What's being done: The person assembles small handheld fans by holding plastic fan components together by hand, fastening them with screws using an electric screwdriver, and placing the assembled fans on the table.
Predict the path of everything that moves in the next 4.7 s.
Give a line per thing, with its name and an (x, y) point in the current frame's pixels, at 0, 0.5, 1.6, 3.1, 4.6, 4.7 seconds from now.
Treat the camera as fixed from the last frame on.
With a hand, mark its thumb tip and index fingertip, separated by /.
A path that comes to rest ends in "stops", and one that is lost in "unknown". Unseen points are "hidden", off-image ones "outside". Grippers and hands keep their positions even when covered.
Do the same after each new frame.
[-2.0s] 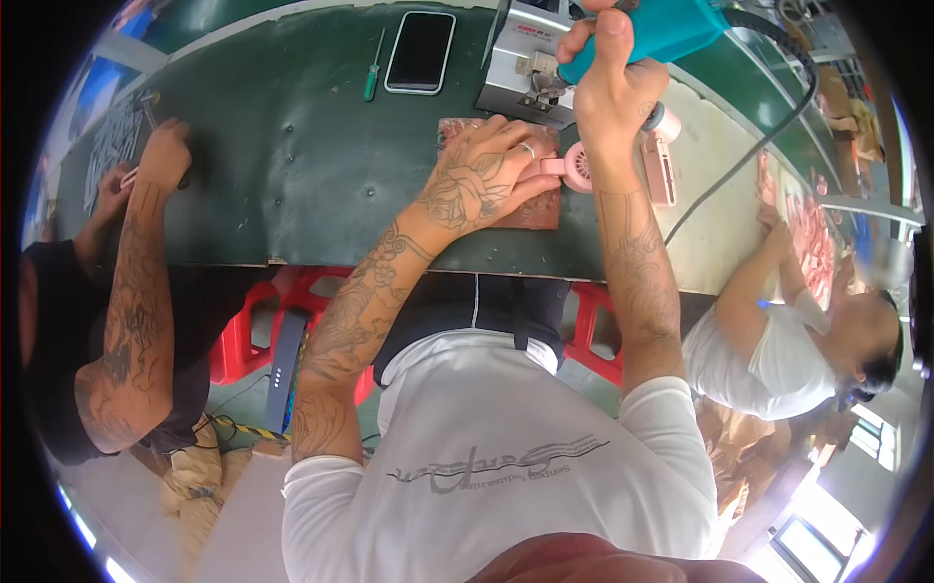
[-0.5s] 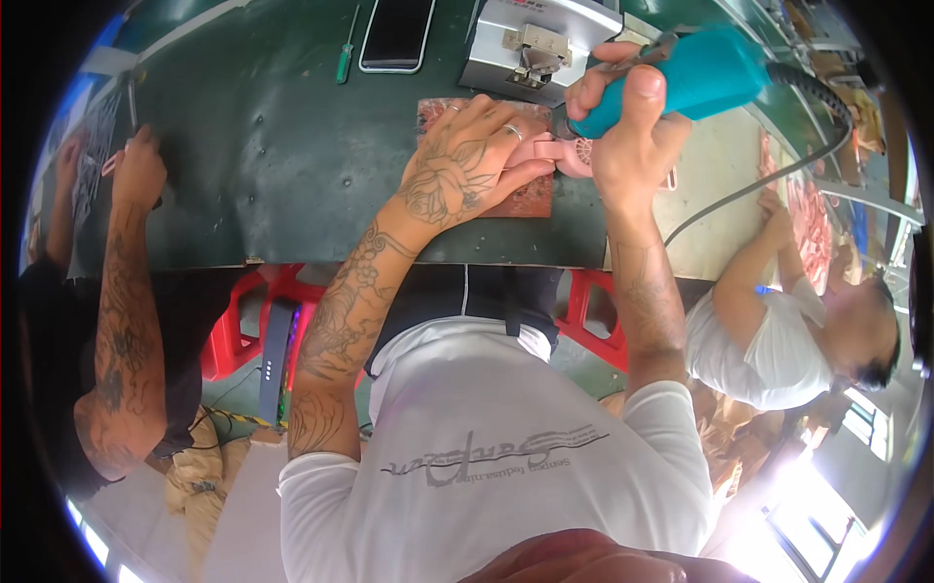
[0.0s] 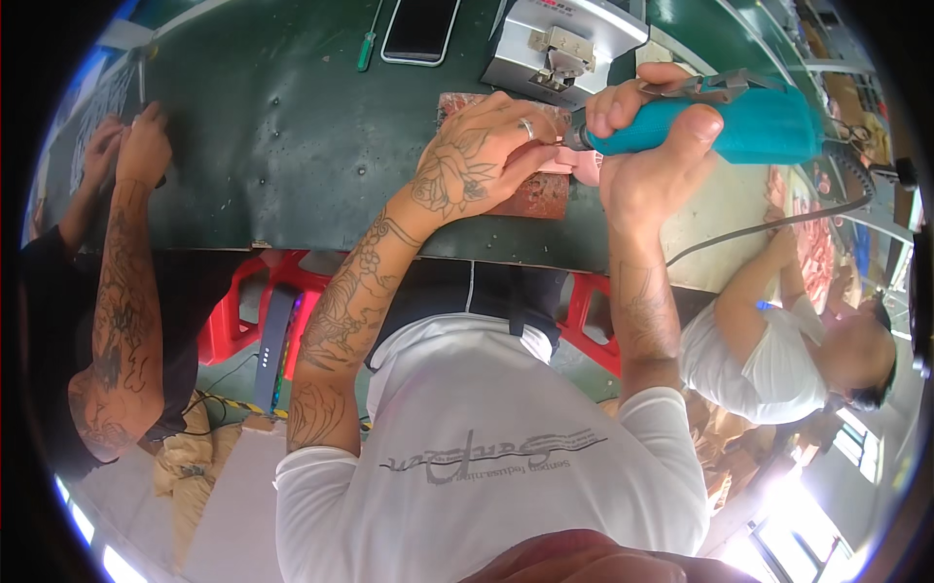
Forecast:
teal electric screwdriver: (715, 125) (703, 130) (708, 134) (682, 31) (744, 217) (750, 244)
pink handheld fan: (562, 160) (552, 162) (555, 157) (567, 153) (577, 190) (565, 187)
left hand: (548, 158)/(549, 140) (534, 148)/(542, 137) (550, 161)/(545, 133) (545, 149)/(557, 127) (533, 186)/(545, 177) (502, 171)/(513, 159)
right hand: (710, 118)/(635, 67) (681, 131)/(615, 71) (681, 144)/(620, 74) (635, 6)/(610, 5) (746, 213)/(700, 161) (756, 243)/(709, 181)

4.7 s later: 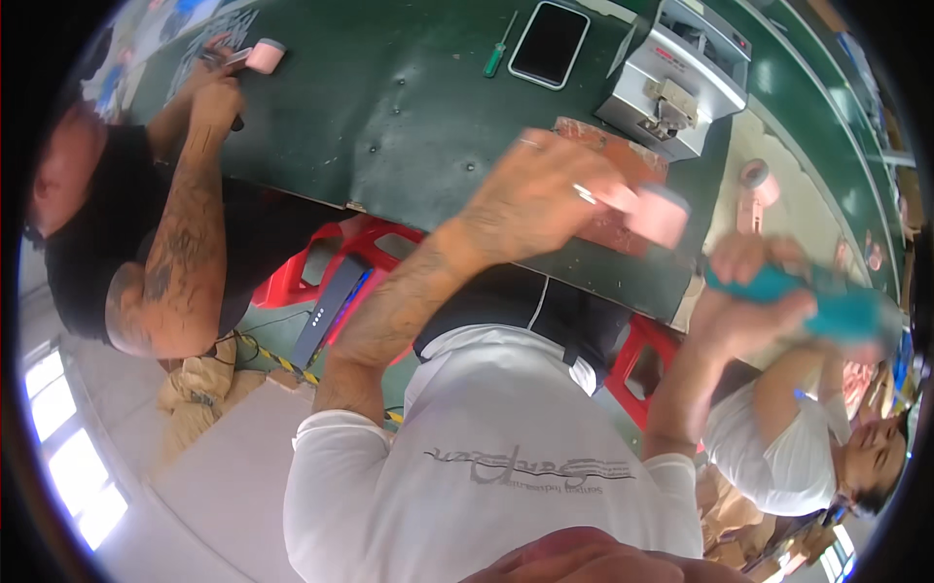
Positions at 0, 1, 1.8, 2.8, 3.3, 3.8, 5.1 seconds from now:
teal electric screwdriver: (800, 299) (764, 336) (758, 71) (766, 140) (773, 87) (795, 153) (828, 241)
pink handheld fan: (642, 208) (244, 64) stops
pink handheld fan: (754, 192) (771, 197) (649, 195) (653, 180) (650, 186) (654, 188) (500, 90)
left hand: (585, 192)/(597, 183) (736, 201)/(729, 180) (639, 203)/(640, 171) (639, 201)/(634, 158) (630, 192)/(633, 162) (626, 189)/(633, 160) (475, 114)/(490, 95)
right hand: (806, 299)/(771, 232) (747, 349)/(720, 287) (720, 45)/(695, 41) (715, 115)/(693, 127) (734, 59)/(705, 64) (756, 114)/(722, 100) (847, 232)/(817, 182)

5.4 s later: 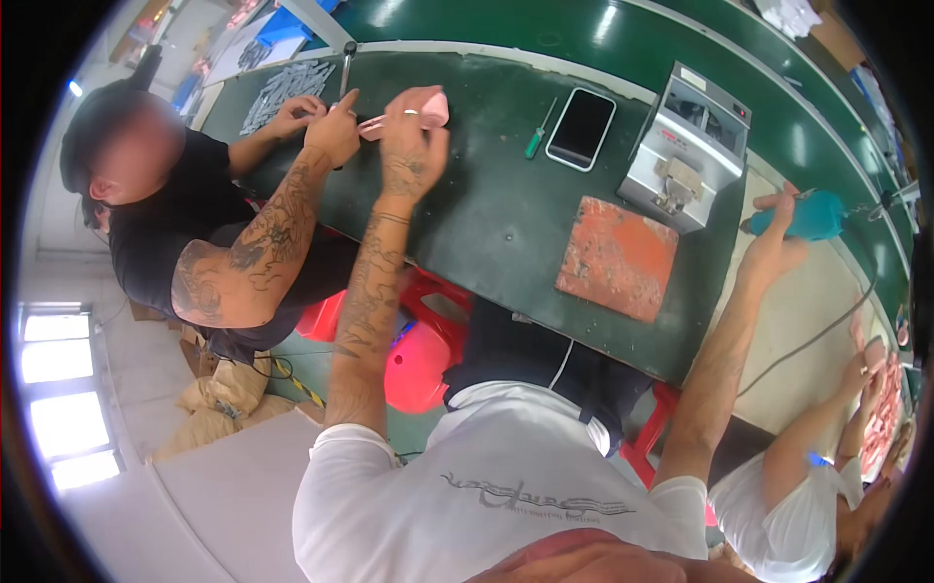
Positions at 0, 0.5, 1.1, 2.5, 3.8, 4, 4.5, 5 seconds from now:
teal electric screwdriver: (800, 217) (776, 232) (773, 229) (778, 206) (763, 224) (765, 261) (789, 398) (800, 353)
pink handheld fan: hidden hidden hidden (798, 282) (798, 282) (798, 282) (788, 272) (684, 288)
left hand: (439, 121)/(442, 91) (544, 122)/(546, 109) (540, 120)/(546, 121) (618, 119)/(615, 50) (427, 161)/outside (727, 188)/(733, 159) (788, 296)/(771, 266) (667, 283)/(675, 268)
right hand: (787, 196)/(778, 188) (747, 214)/(747, 201) (744, 211)/(744, 199) (737, 193)/(746, 177) (731, 214)/(756, 199) (739, 258)/(749, 248) (767, 371)/(784, 359) (793, 357)/(748, 315)

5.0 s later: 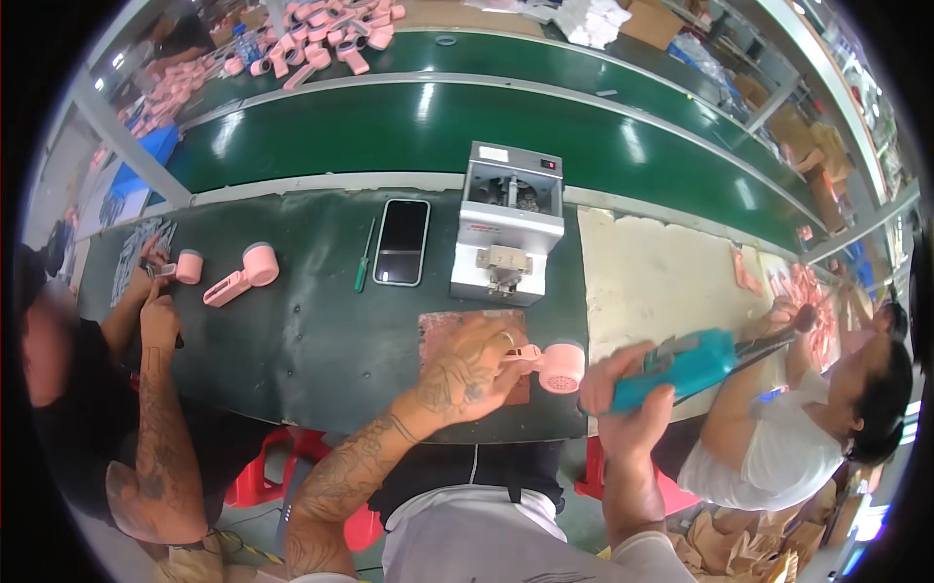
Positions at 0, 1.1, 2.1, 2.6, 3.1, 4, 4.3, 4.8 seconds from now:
teal electric screwdriver: (677, 373) (592, 277) (588, 245) (614, 280) (599, 309) (646, 240) (614, 253) (604, 266)
pink handheld fan: (543, 364) (522, 343) (519, 342) (523, 344) (515, 343) (509, 366) (297, 274) (239, 268)
left hand: (529, 362)/(531, 345) (515, 357)/(510, 325) (505, 352)/(501, 329) (503, 347)/(504, 324) (505, 350)/(507, 328) (473, 379)/(484, 351) (288, 297)/(282, 285) (346, 229)/(337, 214)
right hand: (668, 386)/(613, 363) (548, 286)/(540, 272) (537, 248)/(529, 234) (568, 288)/(548, 269) (561, 325)/(548, 307) (636, 230)/(624, 223) (587, 251)/(590, 239) (559, 263)/(575, 241)

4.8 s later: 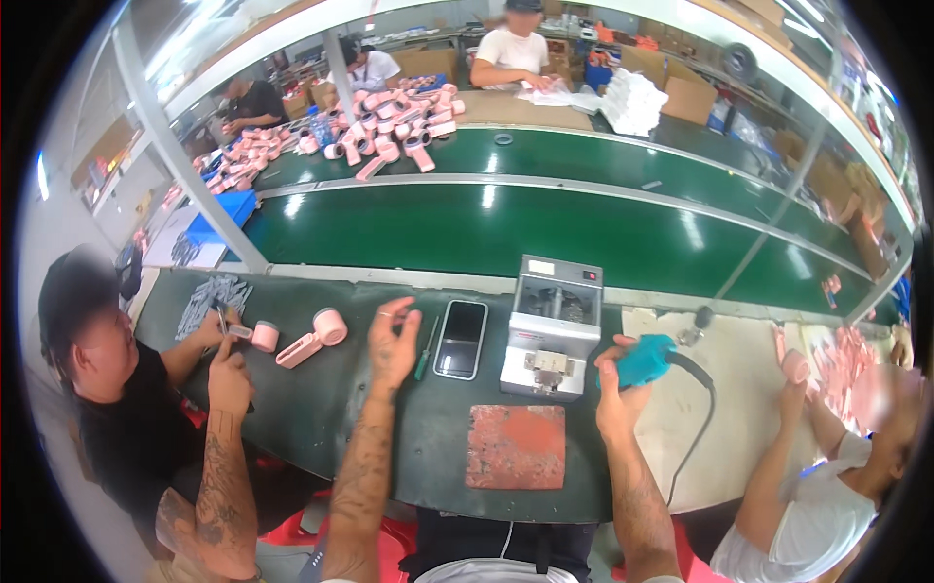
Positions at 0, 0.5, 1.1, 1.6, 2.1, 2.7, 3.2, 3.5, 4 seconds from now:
left hand: (414, 318)/(406, 304) (438, 325)/(434, 316) stops

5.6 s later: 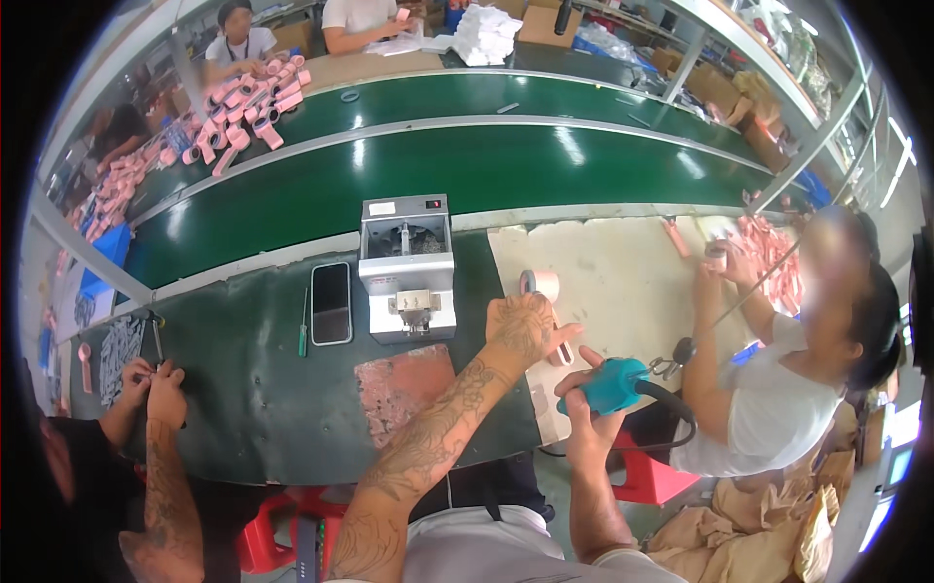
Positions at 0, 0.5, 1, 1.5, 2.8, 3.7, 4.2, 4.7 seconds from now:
teal electric screwdriver: (609, 388) (593, 384) (506, 355) (504, 353) (445, 268) (493, 312) (487, 292) (530, 341)
pink handheld fan: (547, 309) (507, 371) (462, 398) (466, 399) (462, 378) (463, 381) (468, 376) (477, 399)
left hand: (570, 332)/(540, 326) (487, 388)/(484, 371) (454, 409)/(443, 388) (458, 410)/(443, 394) (456, 396)/(443, 367) (455, 398)/(437, 370) (454, 397)/(438, 369) (457, 416)/(450, 399)
right hand: (566, 391)/(586, 353) (555, 391)/(569, 350) (475, 379)/(458, 339) (470, 378)/(456, 337) (402, 286)/(410, 279) (447, 330)/(451, 330) (439, 305)/(442, 290) (504, 371)/(483, 301)

